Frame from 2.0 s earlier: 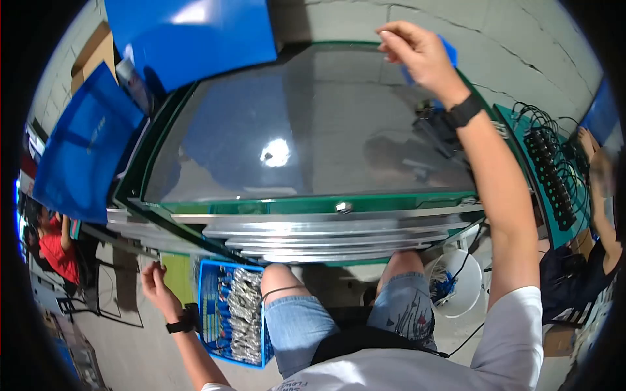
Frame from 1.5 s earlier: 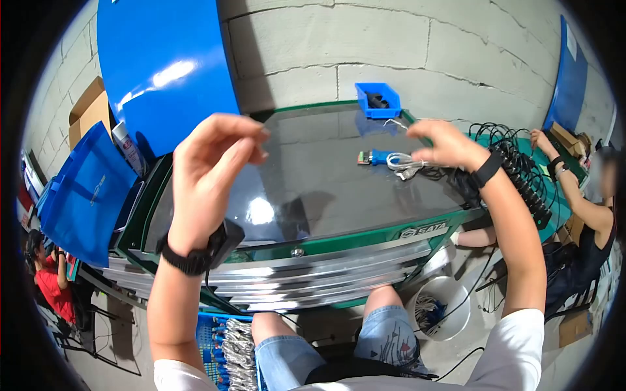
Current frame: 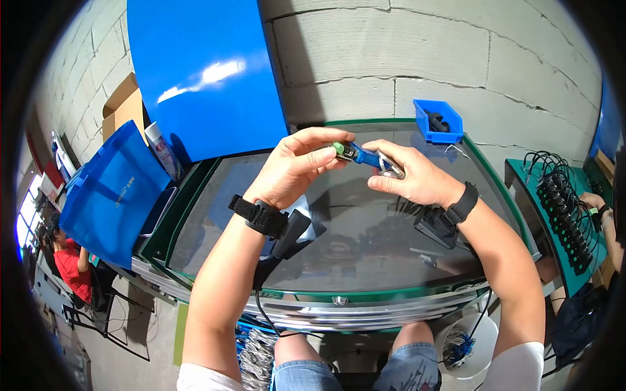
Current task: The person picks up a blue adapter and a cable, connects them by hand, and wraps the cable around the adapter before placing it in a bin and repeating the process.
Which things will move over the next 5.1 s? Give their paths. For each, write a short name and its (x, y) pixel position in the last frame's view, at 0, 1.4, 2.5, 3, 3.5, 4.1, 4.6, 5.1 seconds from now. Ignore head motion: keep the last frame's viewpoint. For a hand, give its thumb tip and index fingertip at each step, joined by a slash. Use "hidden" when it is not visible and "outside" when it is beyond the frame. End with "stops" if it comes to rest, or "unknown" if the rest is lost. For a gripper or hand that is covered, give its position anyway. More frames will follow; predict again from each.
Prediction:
small green terminal block board: (344, 151) (358, 166) (348, 143) (352, 152) (348, 160) (354, 146) (353, 147) (361, 163)
left hand: (334, 148)/(343, 131) (346, 184)/(349, 151) (342, 157)/(341, 135) (341, 158)/(344, 143) (335, 147)/(330, 160) (337, 147)/(341, 141) (341, 161)/(339, 132) (343, 182)/(350, 148)
right hand: (369, 184)/(373, 163) (370, 188)/(373, 165) (372, 174)/(367, 143) (373, 181)/(363, 163) (364, 188)/(360, 177) (362, 165)/(364, 144) (367, 174)/(367, 148) (370, 180)/(364, 159)

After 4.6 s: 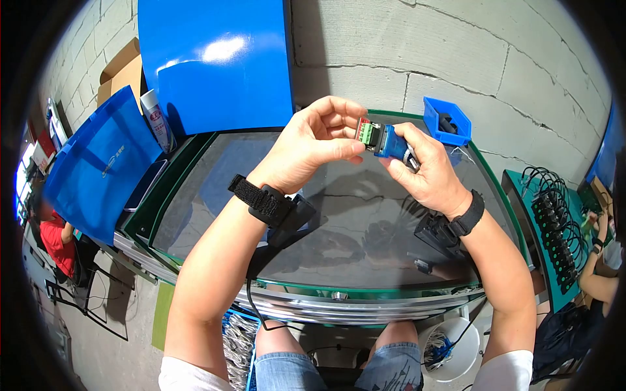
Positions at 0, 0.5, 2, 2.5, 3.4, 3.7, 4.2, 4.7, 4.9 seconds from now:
blue adapter with coiled silver cable: (397, 147) (397, 155) (388, 154) (388, 150) (427, 122) (400, 151) (399, 153) (393, 154) (391, 159)
small green terminal block board: (370, 134) (375, 152) (358, 140) (359, 137) (337, 117) (360, 135) (369, 143) (364, 143) (365, 150)
left hand: (366, 145)/(363, 114) (365, 168)/(376, 132) (369, 145)/(363, 138) (369, 137)/(363, 131) (332, 106)/(340, 102) (357, 130)/(362, 114) (372, 145)/(371, 129) (371, 155)/(364, 137) (372, 161)/(366, 143)
right hand: (385, 164)/(388, 136) (387, 170)/(384, 147) (385, 164)/(391, 150) (384, 162)/(392, 147) (417, 134)/(421, 119) (392, 164)/(392, 146) (391, 167)/(389, 148) (391, 164)/(391, 146) (392, 169)/(393, 153)

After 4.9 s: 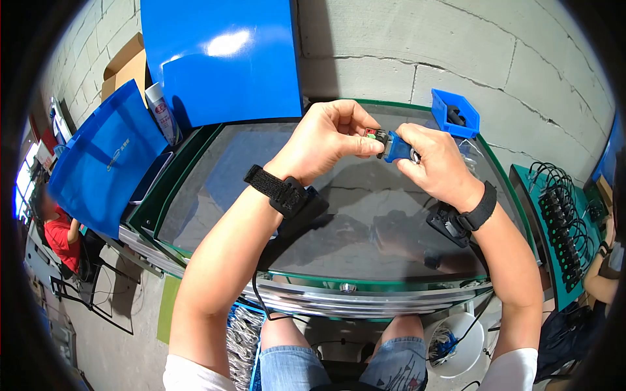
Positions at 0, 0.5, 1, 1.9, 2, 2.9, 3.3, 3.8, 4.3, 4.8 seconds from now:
blue adapter with coiled silver cable: (401, 149) (403, 146) (408, 133) (385, 139) (383, 139) (385, 149) (368, 137) (355, 122) (360, 121) (363, 120)
small green terminal block board: (376, 138) (372, 133) (342, 103) (314, 98) (311, 94) (324, 88) (322, 66) (299, 63) (289, 67) (291, 66)
left hand: (382, 150)/(376, 132) (396, 157)/(396, 128) (364, 101)/(360, 94) (391, 140)/(381, 124) (386, 134)/(377, 121) (395, 149)/(395, 138) (387, 151)/(384, 143) (374, 132)/(373, 124) (384, 139)/(379, 126) (386, 147)/(380, 128)
right hand: (402, 159)/(404, 142) (391, 163)/(396, 144) (424, 109)/(407, 104) (408, 119)/(398, 109) (410, 119)/(400, 109) (404, 127)/(401, 108) (406, 126)/(397, 110) (409, 124)/(402, 130) (417, 117)/(405, 118) (418, 124)/(409, 120)

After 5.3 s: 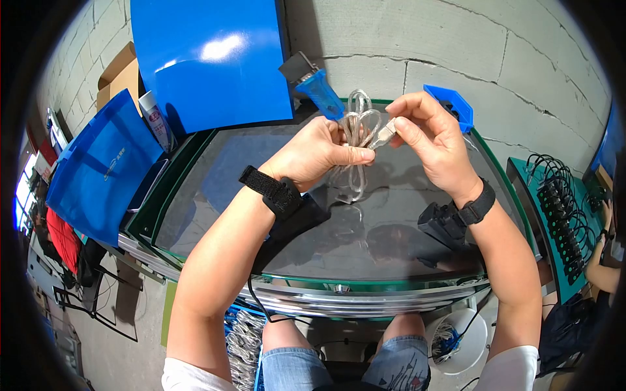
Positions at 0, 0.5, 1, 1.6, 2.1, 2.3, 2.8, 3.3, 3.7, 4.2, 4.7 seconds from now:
blue adapter with coiled silver cable: (352, 132) (333, 113) (339, 120) (340, 121) (330, 110) (324, 110) (322, 108) (321, 107) (289, 87) (180, 337) (234, 378)
small green terminal block board: (296, 68) (258, 79) (268, 80) (267, 86) (262, 76) (253, 90) (249, 90) (247, 86) (184, 60) (157, 313) hidden
left hand: (376, 157)/(374, 143) (351, 118)/(352, 120) (363, 131)/(362, 121) (352, 142)/(355, 130) (355, 119)/(346, 106) (355, 128)/(342, 103) (348, 121)/(338, 98) (350, 123)/(340, 99) (327, 102)/(324, 84) (190, 348)/(179, 336) (234, 377)/(223, 376)
right hand: (398, 119)/(391, 113) (361, 170)/(367, 120) (361, 187)/(362, 119) (385, 147)/(365, 136) (377, 157)/(362, 126) (373, 171)/(361, 120) (378, 165)/(367, 122) (383, 156)/(367, 127) (378, 152)/(369, 115) (348, 177)/(336, 162) (387, 269)/(372, 248)

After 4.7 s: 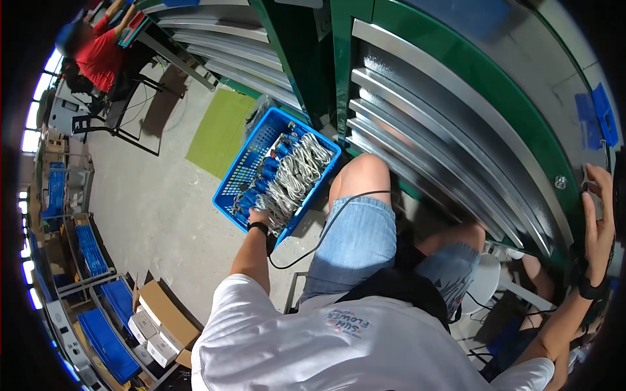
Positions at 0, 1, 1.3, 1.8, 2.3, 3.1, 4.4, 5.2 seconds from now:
bunch of blue adapters with silver cables: hidden hidden hidden (456, 265) (456, 265) (449, 259) (532, 306) (605, 178)
left hand: (267, 211)/(254, 206) (306, 97)/(308, 86) (537, 154)/(549, 142) (579, 228)/(595, 176) (580, 215)/(584, 154) (566, 177)/(571, 112) (577, 214)/(597, 182) (581, 223)/(600, 187)
right hand: (590, 194)/(590, 170) (590, 285)/(597, 282) (542, 299)/(542, 299) (468, 277)/(458, 280) (468, 256)/(456, 262) (450, 253)/(441, 256) (528, 314)/(529, 305) unknown

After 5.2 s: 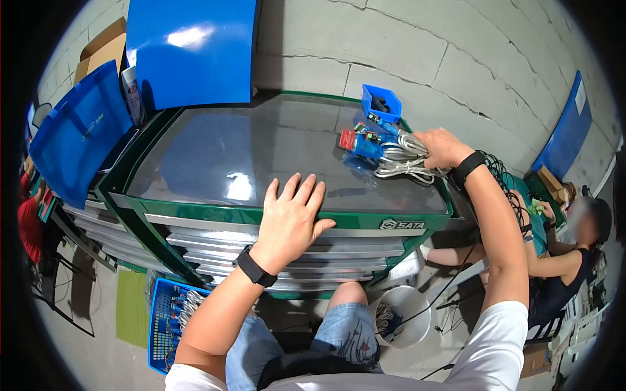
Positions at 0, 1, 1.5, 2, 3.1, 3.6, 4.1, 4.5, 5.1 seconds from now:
bunch of blue adapters with silver cables: (389, 152) (393, 144) (396, 135) stops
blue adapter cable with green sticker: hidden hidden (398, 130) (410, 104) (304, 100) (303, 95) (304, 91) (308, 96) (318, 91)
left hand: (331, 222)/(320, 185) (305, 120)/(299, 96) (284, 97)/(279, 87) (279, 106)/(274, 99) (289, 96)/(290, 79) (287, 89)/(286, 75) (289, 92)/(289, 72) (293, 97)/(294, 77) (301, 92)/(302, 75)
right hand: (429, 161)/(418, 139) (397, 170)/(401, 154) (392, 129)/(390, 120) (418, 105)/(420, 99) (304, 114)/(308, 95) (305, 112)/(311, 92) (307, 110)/(310, 89) (310, 113)/(316, 92) (318, 104)/(324, 86)

